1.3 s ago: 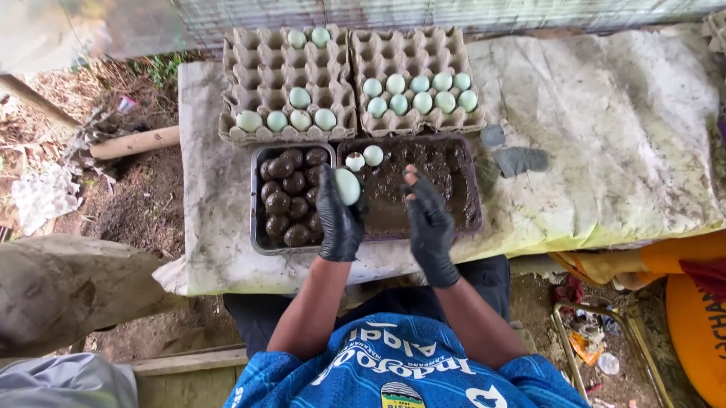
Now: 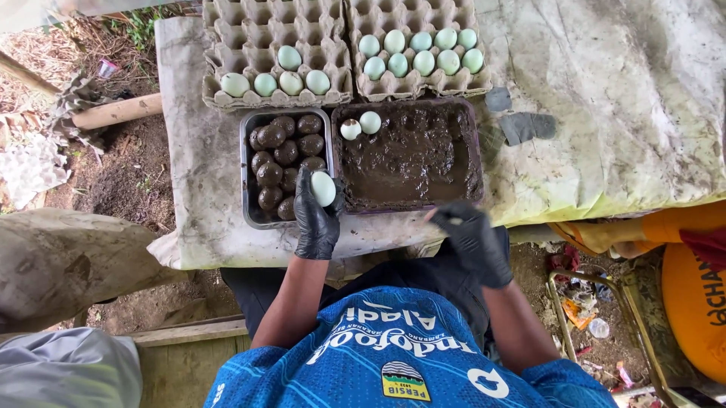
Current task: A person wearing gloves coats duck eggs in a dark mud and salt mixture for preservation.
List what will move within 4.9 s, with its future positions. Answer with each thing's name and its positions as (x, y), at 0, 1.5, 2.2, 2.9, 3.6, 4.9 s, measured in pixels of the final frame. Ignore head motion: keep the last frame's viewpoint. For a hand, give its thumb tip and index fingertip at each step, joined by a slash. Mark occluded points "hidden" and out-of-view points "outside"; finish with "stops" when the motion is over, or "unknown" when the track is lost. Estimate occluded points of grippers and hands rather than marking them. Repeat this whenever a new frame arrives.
pale blue-green duck egg: (323, 188) (344, 218) (379, 193) (372, 195) (362, 189) (377, 206)
small gray sandpaper piece: (498, 100) (522, 72) (398, 173) (376, 187) (367, 199) (378, 186)
left hand: (304, 168)/(323, 171) (328, 197)/(345, 205) (379, 167)/(385, 166) (364, 166)/(367, 174) (350, 172)/(354, 176) (370, 182)/(372, 189)
right hand: (422, 214)/(428, 211) (521, 79)/(527, 80) (394, 179)/(398, 173) (381, 198)/(371, 174) (373, 218)/(364, 191) (386, 194)/(372, 171)

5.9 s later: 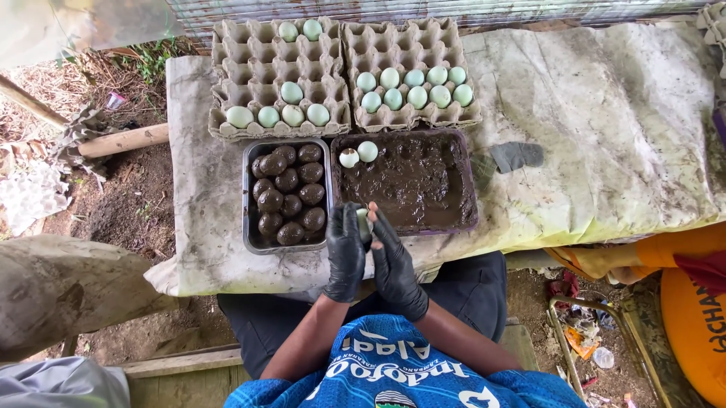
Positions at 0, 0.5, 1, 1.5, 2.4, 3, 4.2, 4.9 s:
small gray sandpaper piece: (370, 223) (367, 222) (378, 211) (369, 222) (366, 225) (380, 208) (371, 206) (381, 204)
left hand: (348, 204)/(355, 206) (351, 204)/(354, 207) (368, 204)/(369, 207) (351, 203)/(353, 209) (350, 202)/(357, 207) (367, 209)/(366, 214) (353, 208)/(357, 207) (357, 200)/(358, 192)
right hand: (374, 240)/(370, 208) (372, 237)/(367, 205) (386, 227)/(378, 203) (373, 241)/(366, 210) (368, 243)/(361, 213) (385, 215)/(373, 194) (377, 217)/(362, 194) (384, 211)/(376, 191)

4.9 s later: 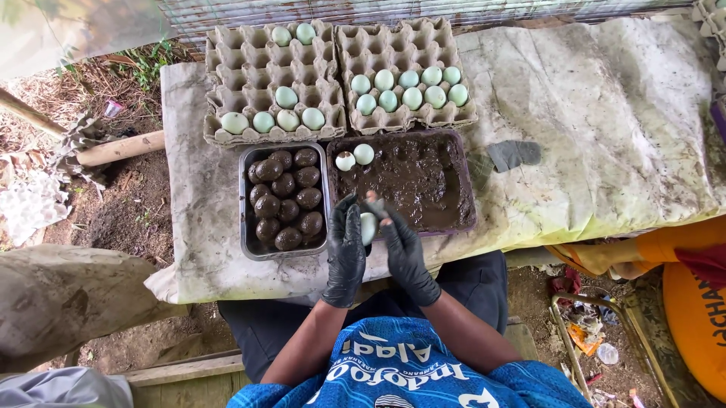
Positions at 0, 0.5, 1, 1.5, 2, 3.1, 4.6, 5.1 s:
small gray sandpaper piece: (377, 209) (366, 228) (377, 225) (372, 218) (373, 212) (366, 222) (373, 216) (369, 216)
left hand: (353, 205)/(354, 196) (342, 201)/(354, 191) (344, 211)/(353, 199) (341, 209)/(346, 196) (360, 211)/(358, 191) (353, 207)/(360, 190) (360, 211)/(352, 191) (349, 199)/(354, 180)
right hand: (380, 215)/(372, 196) (364, 244)/(360, 212) (375, 229)/(369, 209) (368, 226)/(366, 209) (374, 223)/(367, 203) (372, 229)/(364, 204) (381, 225)/(370, 200) (379, 229)/(374, 199)

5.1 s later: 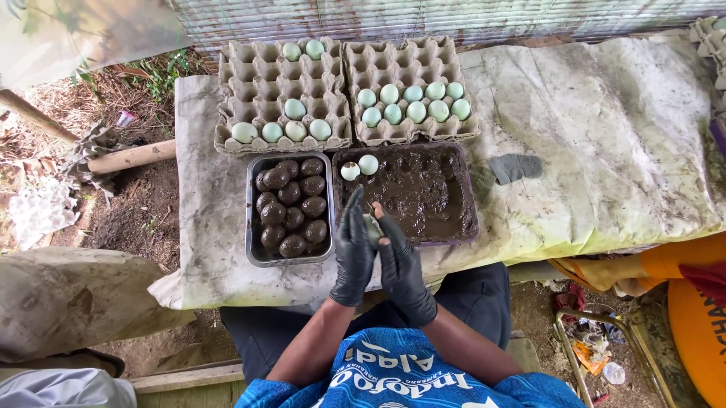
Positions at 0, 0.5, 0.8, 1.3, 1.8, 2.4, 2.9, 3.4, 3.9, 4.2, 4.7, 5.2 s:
pale blue-green duck egg: (371, 230) (366, 224) (365, 227) (365, 233) (363, 237) (355, 236) (370, 246) (359, 235) (362, 238) (360, 233) (371, 243) (373, 241)
small gray sandpaper piece: (373, 223) (375, 222) (374, 230) (369, 231) (358, 227) (363, 231) (370, 227) (368, 231) (369, 229) (366, 235) (368, 222) (374, 221)
left hand: (354, 207)/(359, 188) (353, 202)/(355, 189) (355, 202)/(359, 212) (356, 214)/(360, 220) (352, 219)/(359, 218) (345, 211)/(350, 218) (360, 215)/(366, 221) (344, 212)/(355, 216) (354, 210)/(358, 219) (346, 207)/(355, 214) (361, 221)/(371, 223) (363, 216)/(370, 224)
right hand: (382, 237)/(378, 207) (374, 248)/(380, 213) (378, 240)/(370, 219) (377, 241)/(367, 227) (365, 240)/(355, 222) (370, 247)/(361, 223) (379, 233)/(366, 209) (374, 248)/(368, 218) (376, 239)/(366, 214) (368, 250)/(365, 219) (374, 230)/(363, 208) (379, 230)/(367, 207)

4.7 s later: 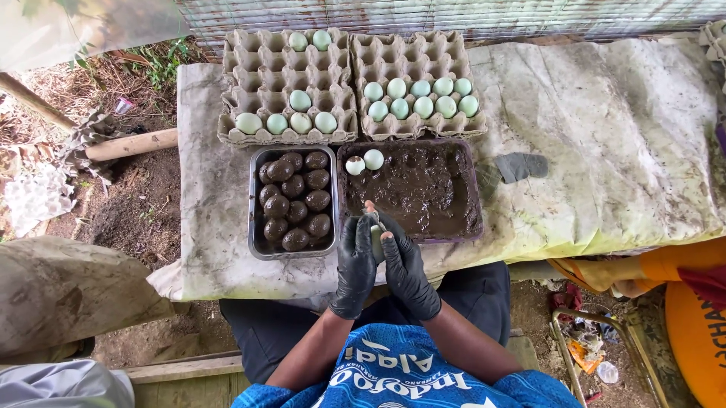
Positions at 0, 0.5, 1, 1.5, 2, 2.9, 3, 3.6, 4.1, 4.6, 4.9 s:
pale blue-green duck egg: (375, 241) (377, 240) (361, 223) (375, 232) (371, 223) (383, 234) (378, 238) (369, 233) (372, 233) (374, 233) (380, 234)
small gray sandpaper piece: (375, 221) (381, 220) (370, 230) (383, 227) (377, 222) (388, 218) (388, 224) (373, 236) (388, 214) (385, 227) (386, 218)
left hand: (366, 219)/(376, 221) (368, 214)/(375, 223) (351, 201)/(359, 210) (378, 209)/(377, 215) (364, 208)/(365, 215) (371, 217)/(373, 220) (369, 216)/(371, 219) (355, 215)/(364, 220) (391, 232)/(390, 231) (359, 205)/(370, 221) (383, 221)/(388, 224)
right hand: (381, 229)/(370, 207) (387, 229)/(375, 205) (372, 251)/(364, 222) (382, 238)/(382, 216) (391, 254)/(376, 219) (397, 228)/(390, 205) (392, 238)/(387, 212) (377, 252)/(370, 220) (402, 214)/(391, 203) (386, 240)/(382, 210) (393, 232)/(380, 204)

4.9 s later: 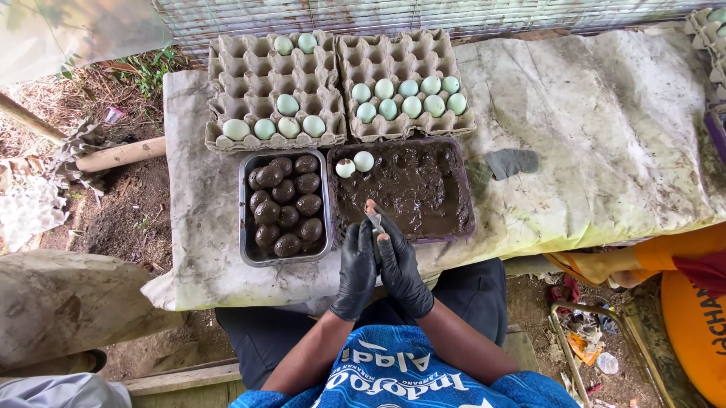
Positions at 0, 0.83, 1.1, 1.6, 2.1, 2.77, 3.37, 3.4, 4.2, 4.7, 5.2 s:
pale blue-green duck egg: (372, 237) (364, 235) (376, 239) (366, 242) (359, 232) (360, 233) (355, 228) (358, 231) (358, 243) (348, 226) (360, 224)
small gray sandpaper piece: (375, 221) (375, 215) (374, 221) (367, 217) (371, 231) (366, 224) (377, 228) (381, 225) (359, 246) (369, 229) (372, 226)
left hand: (374, 223)/(381, 226) (366, 221)/(361, 222) (376, 226)/(375, 223) (354, 223)/(360, 225) (351, 212)/(351, 215) (347, 217)/(349, 225) (344, 208)/(352, 212) (345, 209)/(355, 212) (347, 216)/(354, 220) (355, 207)/(351, 212) (348, 207)/(356, 211)
right hand: (384, 235)/(369, 207) (380, 216)/(370, 205) (380, 219)/(369, 215) (369, 226)/(360, 204) (373, 242)/(369, 221) (366, 237)/(356, 207) (383, 235)/(379, 209) (387, 233)/(383, 207) (362, 264)/(350, 231) (369, 239)/(362, 212) (371, 239)/(370, 207)

